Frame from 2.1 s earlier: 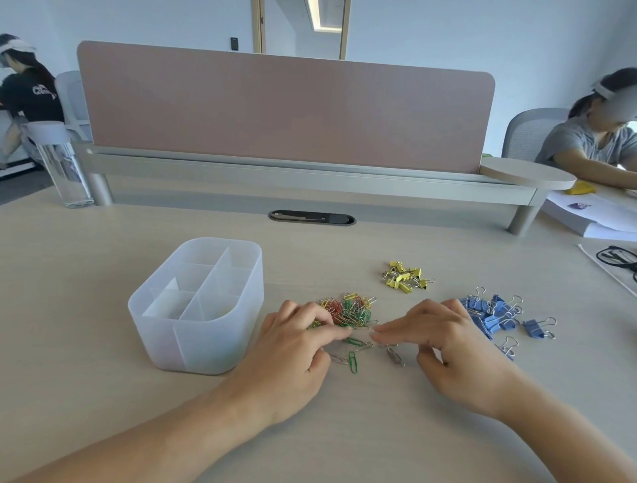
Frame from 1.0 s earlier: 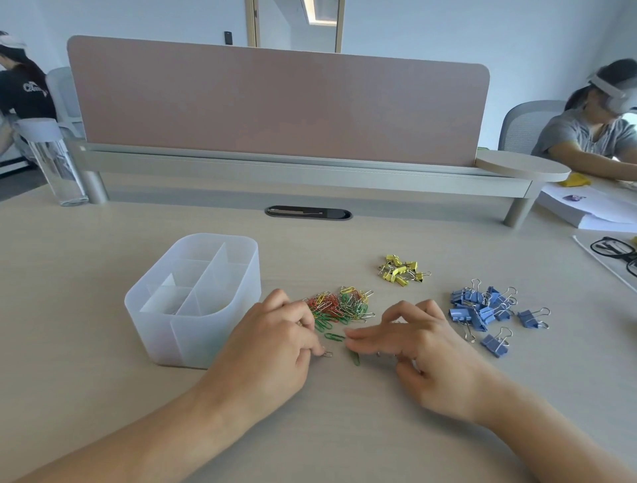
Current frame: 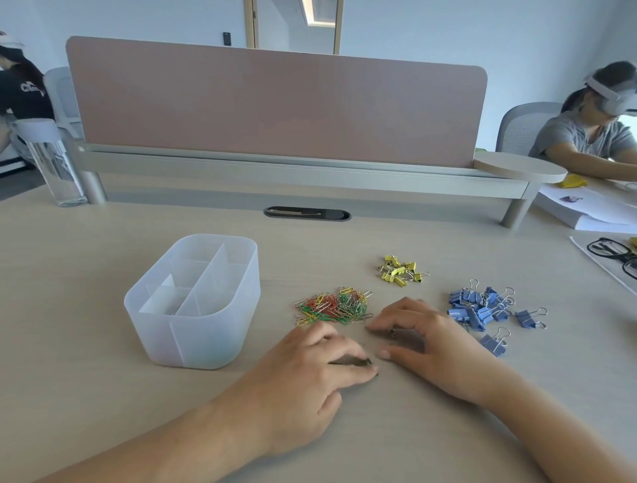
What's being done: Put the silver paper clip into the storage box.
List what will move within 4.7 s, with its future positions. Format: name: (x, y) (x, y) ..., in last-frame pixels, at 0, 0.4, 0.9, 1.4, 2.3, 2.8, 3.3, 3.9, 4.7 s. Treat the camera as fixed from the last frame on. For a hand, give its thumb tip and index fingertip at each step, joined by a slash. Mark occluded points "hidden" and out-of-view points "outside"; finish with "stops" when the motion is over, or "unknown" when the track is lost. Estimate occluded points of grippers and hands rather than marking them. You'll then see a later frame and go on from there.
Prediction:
green paper clip: (372, 368) (337, 379) stops
green paper clip: hidden hidden hidden (372, 327) (372, 327) (372, 327) (372, 329) (370, 335) (347, 358)
left hand: (332, 380)/(379, 368) (302, 344)/(339, 338) (309, 344)/(334, 318) (323, 341)/(349, 330) (340, 350)/(367, 344) (334, 342)/(365, 323) (307, 348)/(345, 358) (307, 344)/(342, 326) (302, 335)/(337, 318)
right hand: (377, 351)/(367, 332) (401, 353)/(347, 342) (405, 336)/(367, 331) (412, 323)/(379, 317) (386, 335)/(385, 338) (393, 334)/(395, 336) (404, 341)/(369, 337) (381, 335)/(372, 332) (357, 344)/(352, 344)

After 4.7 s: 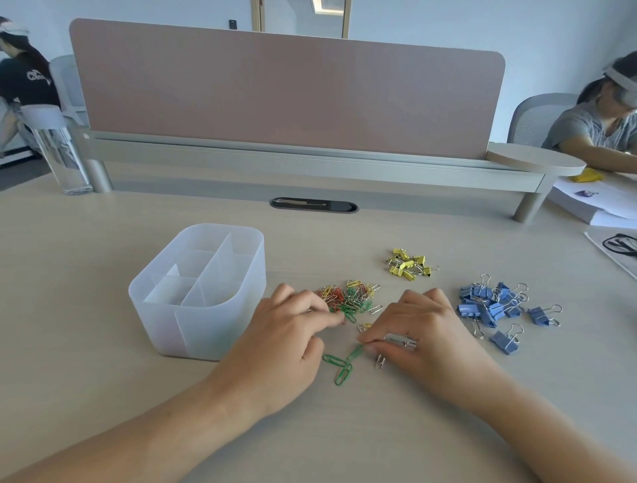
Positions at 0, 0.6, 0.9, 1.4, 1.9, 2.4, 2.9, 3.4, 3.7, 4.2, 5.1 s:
left hand: (309, 328)/(345, 312) (310, 334)/(356, 329) (312, 335)/(351, 331) (341, 334)/(374, 301) (323, 333)/(363, 315) (318, 330)/(351, 295) (324, 333)/(362, 297) (324, 330)/(367, 309) (325, 329)/(365, 333) (332, 332)/(368, 294) (332, 339)/(371, 338)
right hand: (365, 338)/(360, 338) (426, 323)/(394, 334) (442, 306)/(426, 312) (411, 316)/(389, 316) (434, 323)/(391, 328) (426, 326)/(374, 317) (412, 325)/(362, 301) (417, 326)/(366, 303) (416, 323)/(369, 312) (382, 336)/(388, 336) (387, 344)/(378, 333)

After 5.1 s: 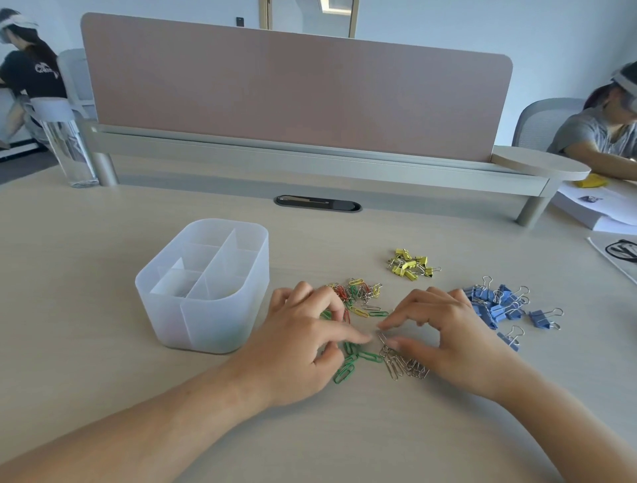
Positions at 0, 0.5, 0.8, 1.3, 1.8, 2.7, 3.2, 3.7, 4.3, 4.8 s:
silver paper clip: (391, 367) (391, 380) stops
yellow paper clip: (360, 312) (360, 312) (360, 312) (360, 312) (356, 310) (396, 319) (404, 316) hidden hidden hidden
red paper clip: (346, 316) (346, 316) (346, 316) (346, 316) (357, 321) (360, 320) (360, 320) (360, 320) hidden hidden
left hand: (334, 336)/(372, 336) (317, 329)/(356, 341) (310, 327)/(360, 327) (320, 329)/(366, 328) (311, 326)/(350, 307) (321, 343)/(363, 361) (319, 323)/(357, 312) (321, 318)/(355, 304) (323, 313)/(353, 300) (323, 309)/(352, 299)
right hand: (388, 341)/(380, 331) (403, 343)/(401, 343) (413, 337)/(388, 337) (418, 322)/(377, 314) (405, 326)/(358, 306) (422, 316)/(390, 311) (435, 319)/(395, 314) (420, 320)/(381, 305) (399, 318)/(363, 281) (398, 320)/(357, 286)

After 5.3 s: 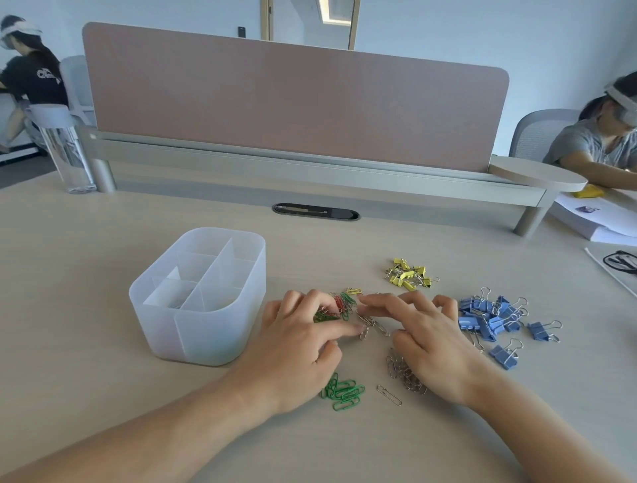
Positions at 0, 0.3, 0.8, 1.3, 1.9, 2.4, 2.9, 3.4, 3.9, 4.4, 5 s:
left hand: (332, 333)/(368, 319) (341, 345)/(382, 329) (338, 340)/(365, 337) (352, 363)/(391, 349) (352, 358)/(390, 348) (336, 337)/(362, 319) (342, 344)/(374, 334) (344, 350)/(370, 336) (350, 356)/(390, 340) (350, 359)/(389, 346) (353, 363)/(389, 346)
right hand: (402, 331)/(360, 299) (418, 329)/(366, 311) (416, 335)/(360, 332) (437, 330)/(381, 318) (433, 339)/(377, 333) (430, 343)/(380, 342) (434, 339)/(380, 341) (401, 328)/(377, 325) (383, 336)/(381, 339) (406, 329)/(373, 329) (407, 321)/(401, 321)

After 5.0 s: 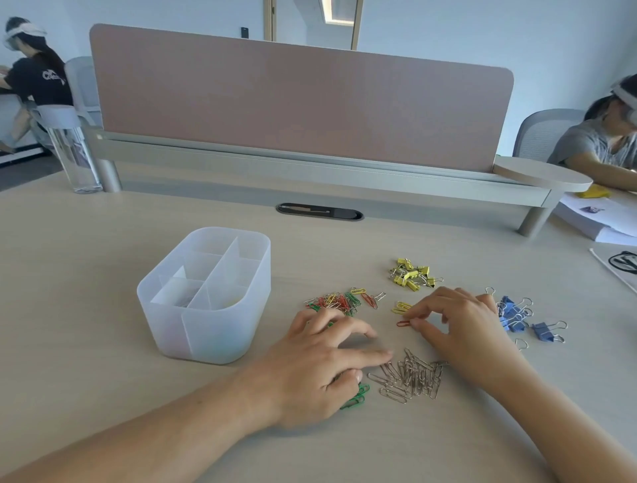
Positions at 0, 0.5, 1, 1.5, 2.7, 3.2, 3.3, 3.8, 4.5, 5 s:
left hand: (358, 361)/(393, 345) (334, 325)/(356, 304) (319, 318)/(332, 299) (314, 314)/(335, 292) (316, 337)/(321, 293) (313, 349)/(327, 298) (313, 347)/(324, 296) (325, 354)/(346, 324) (366, 370)/(394, 348) (318, 330)/(328, 286)
right hand: (412, 321)/(406, 321) (407, 319)/(369, 308) (422, 321)/(382, 324) (407, 321)/(365, 302) (387, 352)/(335, 335) (404, 342)/(353, 325) (397, 346)/(347, 323) (422, 324)/(383, 322) (428, 333)/(416, 340) (400, 333)/(414, 328)

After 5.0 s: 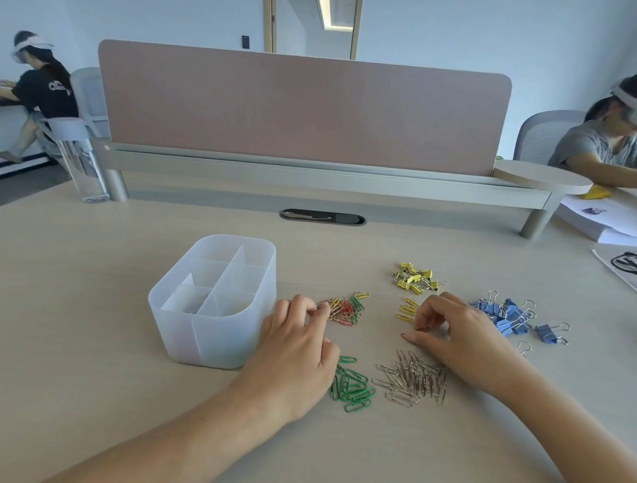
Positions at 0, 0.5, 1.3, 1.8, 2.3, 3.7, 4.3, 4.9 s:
red paper clip: hidden hidden (368, 332) (378, 339) (378, 339) (385, 346) stops
red paper clip: hidden hidden (349, 325) (350, 327) (369, 343) (383, 352) (389, 351) (389, 351)
left hand: (324, 335)/(332, 292) (336, 344)/(357, 303) (331, 342)/(345, 297) (327, 345)/(351, 305) (338, 344)/(366, 304) (356, 354)/(386, 335) (349, 348)/(374, 316) (342, 343)/(361, 327)
right hand: (405, 337)/(418, 332) (395, 331)/(372, 317) (397, 345)/(354, 310) (421, 332)/(378, 326) (426, 336)/(380, 320) (435, 340)/(382, 328) (437, 349)/(393, 321) (439, 342)/(387, 331)

